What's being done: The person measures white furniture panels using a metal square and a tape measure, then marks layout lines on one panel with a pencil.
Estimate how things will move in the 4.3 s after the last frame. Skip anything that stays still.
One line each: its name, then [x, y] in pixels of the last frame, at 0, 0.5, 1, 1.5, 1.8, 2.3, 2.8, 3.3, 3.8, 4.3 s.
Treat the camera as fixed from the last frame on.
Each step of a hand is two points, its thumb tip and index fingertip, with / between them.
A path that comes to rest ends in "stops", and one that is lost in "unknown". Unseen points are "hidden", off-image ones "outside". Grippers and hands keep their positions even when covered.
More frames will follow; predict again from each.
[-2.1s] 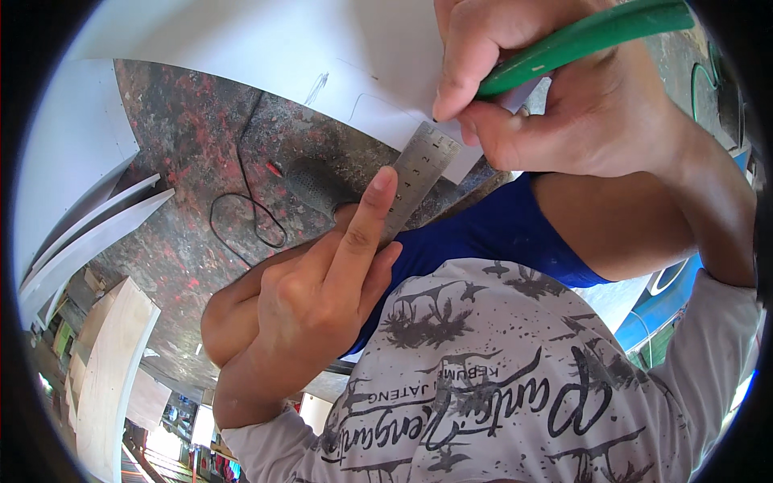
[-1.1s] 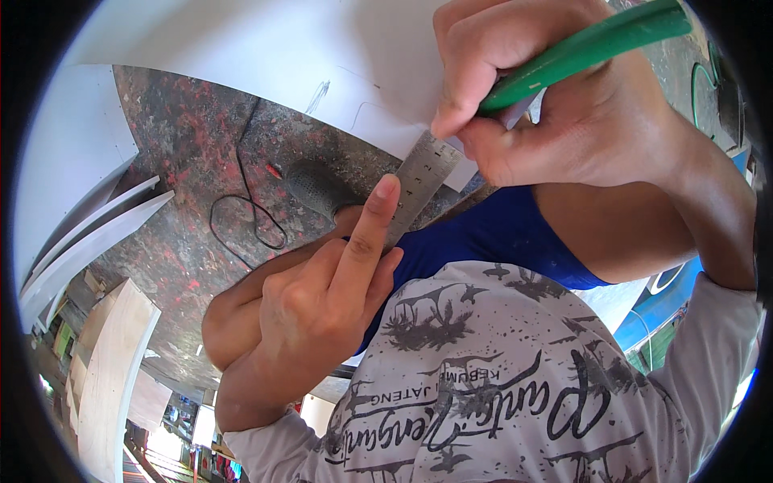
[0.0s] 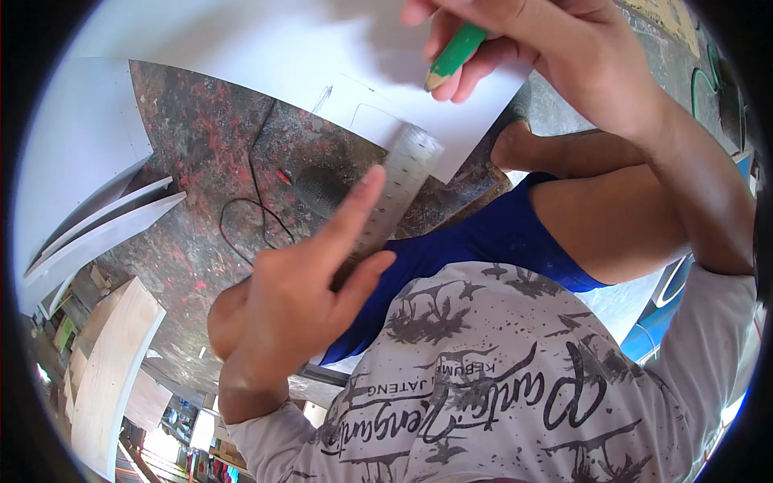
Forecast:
metal try square: [384, 215] [261, 250] [291, 265] [361, 193] [370, 78] [330, 141] [354, 123] [359, 124] [352, 123] [345, 118]
green carpenter pencil: [461, 48] [457, 260] [457, 322] [466, 272] [519, 214] [530, 151] [532, 144] [534, 146] [545, 147] hidden
left hand: [374, 251]/[362, 162] [201, 178]/[153, 111] [218, 241]/[172, 127] [453, 299]/[368, 189] [441, 253]/[293, 146] [455, 185]/[435, 162] [426, 183]/[407, 141] [480, 215]/[402, 150] [477, 216]/[370, 130] [478, 215]/[366, 116]
right hand: outside/[411, 19] [477, 287]/[441, 232] [483, 307]/[471, 280] [460, 285]/[438, 242] [539, 200]/[498, 156] [546, 127]/[516, 102] [546, 130]/[540, 99] [549, 131]/[532, 102] [549, 137]/[522, 99] unknown

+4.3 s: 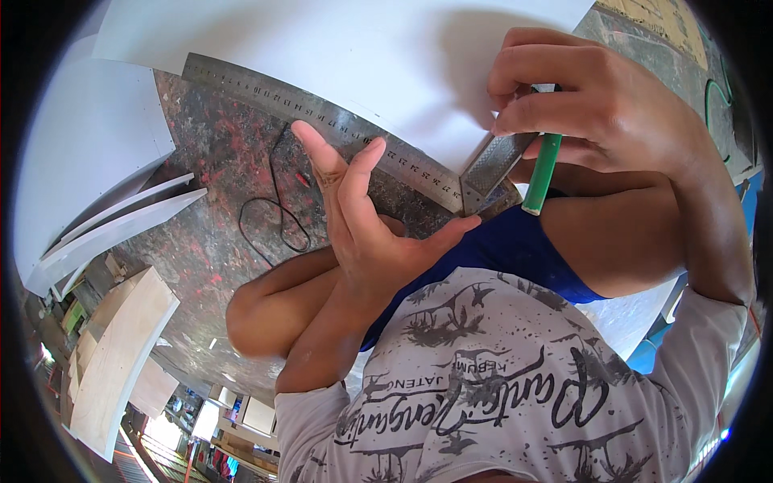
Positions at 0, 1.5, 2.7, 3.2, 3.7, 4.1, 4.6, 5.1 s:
metal try square: [358, 135] [367, 133] [340, 83] [346, 78] [368, 126] [362, 135] stops
short red pencil: [303, 180] [303, 180] [297, 187] [315, 167] [341, 159] [458, 134] [476, 120] [482, 153]
left hand: [476, 226]/[375, 136] [476, 211]/[387, 143] [423, 173]/[400, 143] [421, 179]/[400, 137] [477, 219]/[391, 143] [490, 210]/[381, 142] [480, 178]/[379, 138] [473, 182]/[384, 138]

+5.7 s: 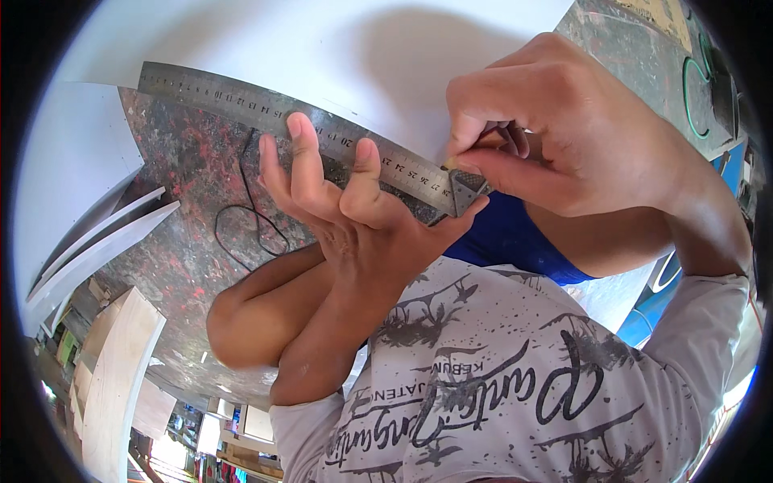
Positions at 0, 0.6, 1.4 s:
short red pencil: [483, 142] [516, 54] [507, 85]
right hand: [477, 157]/[492, 152] [545, 113]/[508, 85] [527, 132]/[510, 102]

